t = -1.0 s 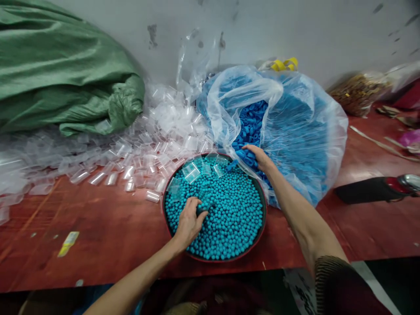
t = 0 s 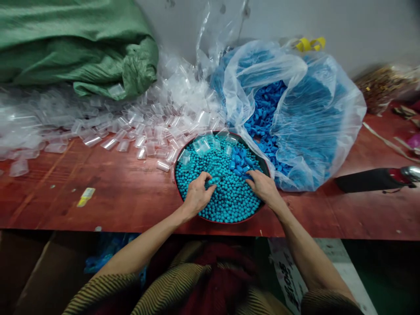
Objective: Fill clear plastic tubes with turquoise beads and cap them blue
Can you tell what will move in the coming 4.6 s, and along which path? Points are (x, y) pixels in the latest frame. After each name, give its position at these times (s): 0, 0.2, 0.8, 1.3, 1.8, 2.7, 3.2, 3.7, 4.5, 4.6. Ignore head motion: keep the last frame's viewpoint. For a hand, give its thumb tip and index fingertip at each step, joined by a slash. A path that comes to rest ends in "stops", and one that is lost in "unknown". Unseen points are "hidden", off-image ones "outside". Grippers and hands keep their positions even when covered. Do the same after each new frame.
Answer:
clear plastic tube: (211, 183) (214, 185) (213, 183) (214, 183) (211, 185) (212, 188) (214, 194) (182, 193) (136, 191) (136, 191)
blue cap: hidden hidden (228, 171) (223, 178) (215, 180) (213, 180) (213, 185) (180, 184) (134, 183) (134, 183)
blue cap: hidden hidden hidden hidden hidden hidden hidden (235, 162) (222, 173) (225, 173)
left hand: (214, 185)/(212, 181) (218, 189)/(218, 184) (219, 188)/(218, 183) (219, 188)/(218, 183) (216, 185)/(218, 173) (217, 187)/(216, 172) (218, 188)/(216, 181) unknown
right hand: (247, 179)/(245, 175) (248, 179)/(245, 176) (228, 176)/(221, 168) (228, 181)/(221, 175) (221, 185)/(215, 183) (208, 201)/(213, 171) (203, 202)/(214, 176) (236, 170)/(228, 163) (226, 174)/(222, 170) (228, 174)/(226, 176)

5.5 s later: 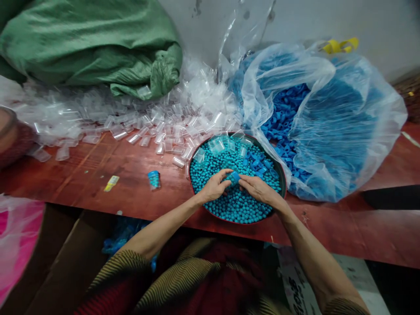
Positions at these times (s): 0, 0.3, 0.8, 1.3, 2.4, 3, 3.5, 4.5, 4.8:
clear plastic tube: (229, 179) (229, 183) (227, 184) (228, 184) (229, 187) (227, 189) (149, 172) (142, 171) (142, 171)
blue cap: (234, 178) (234, 181) (232, 183) (231, 182) (231, 180) (227, 181) (152, 168) (148, 166) (148, 166)
left hand: (233, 183)/(235, 171) (236, 190)/(237, 174) (234, 190)/(236, 180) (234, 188)/(235, 179) (237, 187)/(234, 175) (233, 186)/(230, 178) (173, 175)/(173, 169) (233, 178)/(232, 169) (234, 178)/(232, 173)
right hand: (238, 180)/(236, 187) (237, 185)/(242, 195) (237, 187)/(239, 195) (237, 187)/(234, 188) (221, 196)/(229, 169) (217, 202)/(227, 170) (256, 171)/(250, 168) (248, 176)/(248, 176) (248, 181)/(246, 177)

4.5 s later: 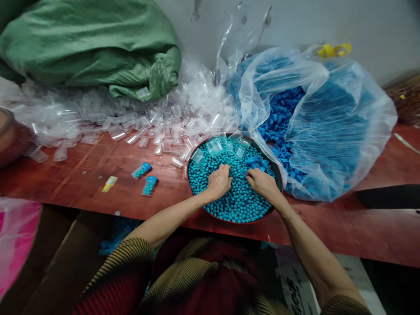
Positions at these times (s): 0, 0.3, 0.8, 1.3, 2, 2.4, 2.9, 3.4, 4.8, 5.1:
clear plastic tube: (228, 173) (229, 175) (229, 177) (228, 177) (229, 178) (223, 180) (226, 179) (228, 184) (157, 181) (154, 185)
blue cap: hidden (246, 179) (239, 179) (240, 180) (236, 178) (228, 177) (230, 174) (230, 176) (160, 179) (158, 178)
left hand: (230, 178)/(230, 169) (231, 178)/(230, 173) (227, 179)/(229, 174) (225, 180)/(227, 176) (231, 184)/(235, 173) (227, 181)/(229, 172) (231, 180)/(229, 167) (232, 180)/(233, 172) (161, 175)/(159, 168) (219, 168)/(219, 162)
right hand: (246, 177)/(246, 177) (246, 181)/(244, 177) (240, 179)/(239, 180) (240, 179)/(241, 181) (235, 179)/(240, 182) (228, 176)/(235, 180) (232, 177)/(230, 169) (221, 188)/(229, 169) (249, 172)/(255, 171) (245, 171)/(249, 169)

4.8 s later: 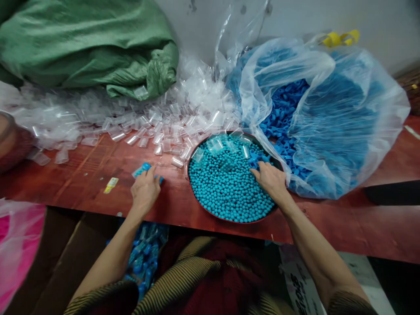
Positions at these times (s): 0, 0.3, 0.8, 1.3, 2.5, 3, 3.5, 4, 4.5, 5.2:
clear plastic tube: hidden (221, 163) (232, 166) (231, 171) (226, 177) (226, 180) (226, 182) (229, 184) (229, 187) (148, 178)
blue cap: hidden (250, 165) (247, 165) (240, 170) (230, 173) (230, 177) (229, 179) (230, 174) (230, 177) (152, 171)
left hand: (161, 175)/(159, 168) (220, 167)/(220, 161) (234, 171)/(231, 165) (229, 170)/(229, 170) (232, 176)/(234, 168) (230, 180)/(234, 171) (230, 182)/(231, 175) (231, 180)/(231, 166) (232, 181)/(232, 175) (179, 170)/(181, 164)
right hand: (252, 170)/(258, 169) (247, 169)/(251, 167) (247, 169)/(245, 162) (244, 170)/(238, 168) (236, 177)/(231, 177) (235, 183)/(231, 182) (239, 185)/(235, 173) (221, 196)/(231, 167) (219, 193)/(229, 173) (251, 159)/(252, 156)

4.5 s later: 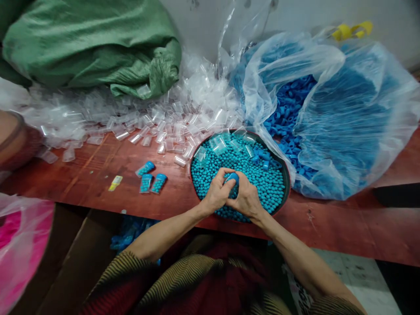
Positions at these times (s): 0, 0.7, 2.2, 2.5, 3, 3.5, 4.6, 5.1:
clear plastic tube: (232, 186) (151, 176) stops
clear plastic tube: hidden hidden (236, 167) (234, 168) (234, 171) (232, 177) (233, 183) (233, 180)
blue cap: (232, 177) (155, 170) stops
blue cap: hidden hidden (252, 168) (241, 167) (240, 168) (237, 174) (237, 179) (236, 175)
left hand: (234, 180)/(235, 175) (182, 170)/(183, 163) (239, 173)/(237, 165) (236, 171)/(237, 168) (242, 174)/(241, 166) (242, 182)/(242, 168) (238, 186)/(240, 176) (239, 185)/(236, 165)
right hand: (221, 193)/(231, 173) (254, 158)/(255, 155) (250, 171)/(248, 165) (245, 167)/(241, 165) (246, 173)/(241, 167) (247, 180)/(237, 175) (244, 185)/(238, 182) (241, 178)/(239, 168)

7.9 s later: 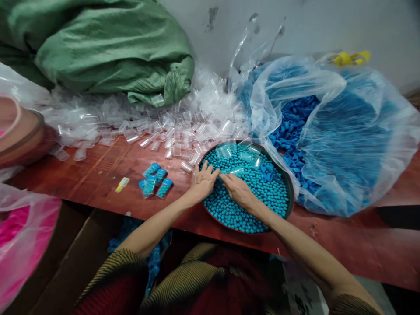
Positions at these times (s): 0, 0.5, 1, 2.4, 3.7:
left hand: (212, 177)/(218, 170) (231, 198)/(230, 196) (232, 201)/(232, 200) (234, 202)/(235, 193) (230, 201)/(237, 186)
right hand: (224, 184)/(219, 177) (239, 187)/(234, 186) (240, 180)/(237, 175) (238, 187)/(233, 187) (239, 189)/(232, 190)

